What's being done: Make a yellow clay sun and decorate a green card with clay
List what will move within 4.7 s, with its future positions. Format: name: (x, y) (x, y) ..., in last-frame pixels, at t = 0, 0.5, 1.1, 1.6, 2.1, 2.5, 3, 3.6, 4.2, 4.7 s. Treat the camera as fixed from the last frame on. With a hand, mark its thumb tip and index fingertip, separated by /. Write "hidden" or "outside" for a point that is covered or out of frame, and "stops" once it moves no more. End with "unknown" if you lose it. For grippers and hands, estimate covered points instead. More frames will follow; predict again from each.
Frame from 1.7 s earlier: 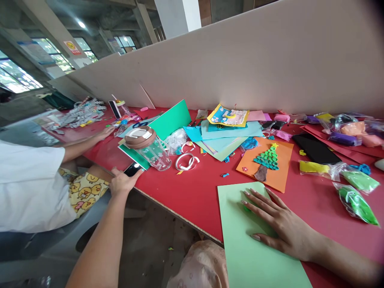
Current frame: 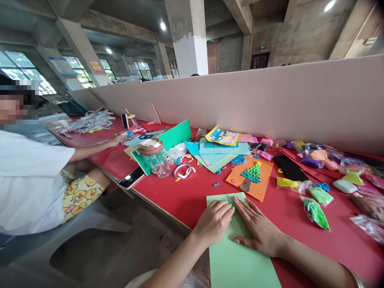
green clay piece: (232, 206) hidden hidden hidden hidden hidden hidden (234, 216) (235, 212) (232, 214)
left hand: (230, 217)/(235, 211) (238, 223)/(238, 203) (255, 243)/(241, 210) (252, 260)/(241, 222) (246, 258)/(240, 228) (249, 246)/(242, 214) (248, 247)/(242, 211) (229, 235)/(234, 221) (239, 234)/(237, 223) (244, 238)/(243, 209)

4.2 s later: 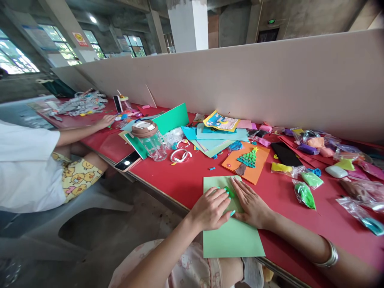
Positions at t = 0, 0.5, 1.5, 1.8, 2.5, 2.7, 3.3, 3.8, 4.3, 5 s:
green clay piece: (230, 194) (226, 195) (219, 196) (216, 196) (220, 200) (221, 201) hidden hidden hidden hidden
left hand: (231, 211)/(231, 202) (236, 215)/(237, 190) (222, 202)/(223, 189) (218, 206)/(218, 192) (224, 206)/(228, 196) (222, 201)/(224, 196) (225, 200)/(226, 179) (228, 204)/(228, 184) (237, 216)/(232, 189) (231, 209)/(226, 182)

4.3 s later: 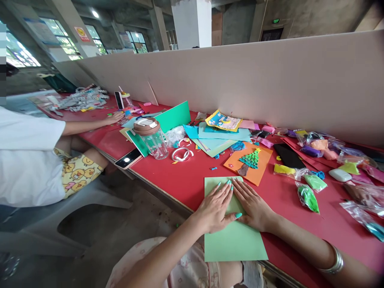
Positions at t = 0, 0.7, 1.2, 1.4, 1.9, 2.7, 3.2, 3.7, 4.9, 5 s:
left hand: (239, 218)/(234, 190) (234, 210)/(228, 182) (236, 215)/(231, 186) (230, 205)/(221, 176) (233, 213)/(222, 178) (234, 212)/(226, 180) (232, 211)/(223, 179) (236, 220)/(229, 185) (234, 215)/(227, 186) (234, 216)/(228, 187)

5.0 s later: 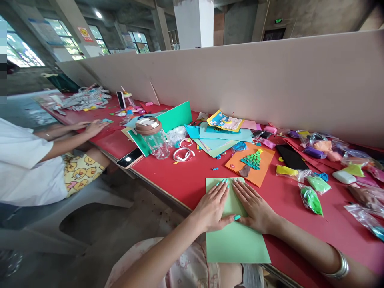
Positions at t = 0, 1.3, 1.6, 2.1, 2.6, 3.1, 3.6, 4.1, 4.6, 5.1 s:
light green paper sheet: (234, 221) (234, 221) (234, 221) (234, 221) (234, 221) (228, 218) (228, 218) (222, 215) stops
left hand: (236, 218)/(230, 188) (241, 231)/(235, 194) (227, 206)/(220, 180) (225, 186)/(223, 172) (233, 195)/(226, 171) (236, 199)/(232, 173) (244, 214)/(242, 182) (234, 196)/(231, 176) (222, 183)/(217, 165) (228, 193)/(223, 171)
right hand: (234, 221)/(233, 185) (232, 214)/(231, 185) (232, 213)/(231, 184) unknown

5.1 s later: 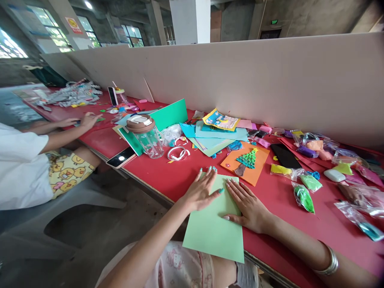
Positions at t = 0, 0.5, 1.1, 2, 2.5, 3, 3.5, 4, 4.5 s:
green clay piece: hidden hidden hidden (202, 186) (206, 182) (209, 177) stops
left hand: (222, 192)/(218, 170) (222, 180)/(217, 164) (215, 174)/(205, 157) (207, 169)/(198, 154) (226, 184)/(217, 163) (217, 175)/(206, 158) (218, 177)/(208, 158) (218, 177)/(208, 159) (220, 179)/(210, 160)
right hand: (226, 218)/(225, 183) (225, 218)/(225, 184) (226, 217)/(226, 184) (227, 228)/(214, 201) (226, 228)/(215, 200) unknown

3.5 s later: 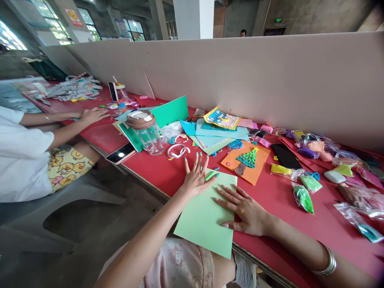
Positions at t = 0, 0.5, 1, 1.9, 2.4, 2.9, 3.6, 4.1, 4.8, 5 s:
green clay piece: (209, 177) (210, 176) (209, 174) (211, 176) (212, 177) (208, 189) (208, 189) (219, 184) (204, 186) (204, 184)
left hand: (218, 175)/(208, 156) (219, 176)/(209, 157) (220, 178)/(210, 159) (220, 177)/(210, 159) (221, 179)/(211, 161) (209, 169)/(211, 161) (210, 172)/(207, 158) (217, 176)/(216, 158) (200, 164)/(195, 151) (214, 170)/(208, 154)

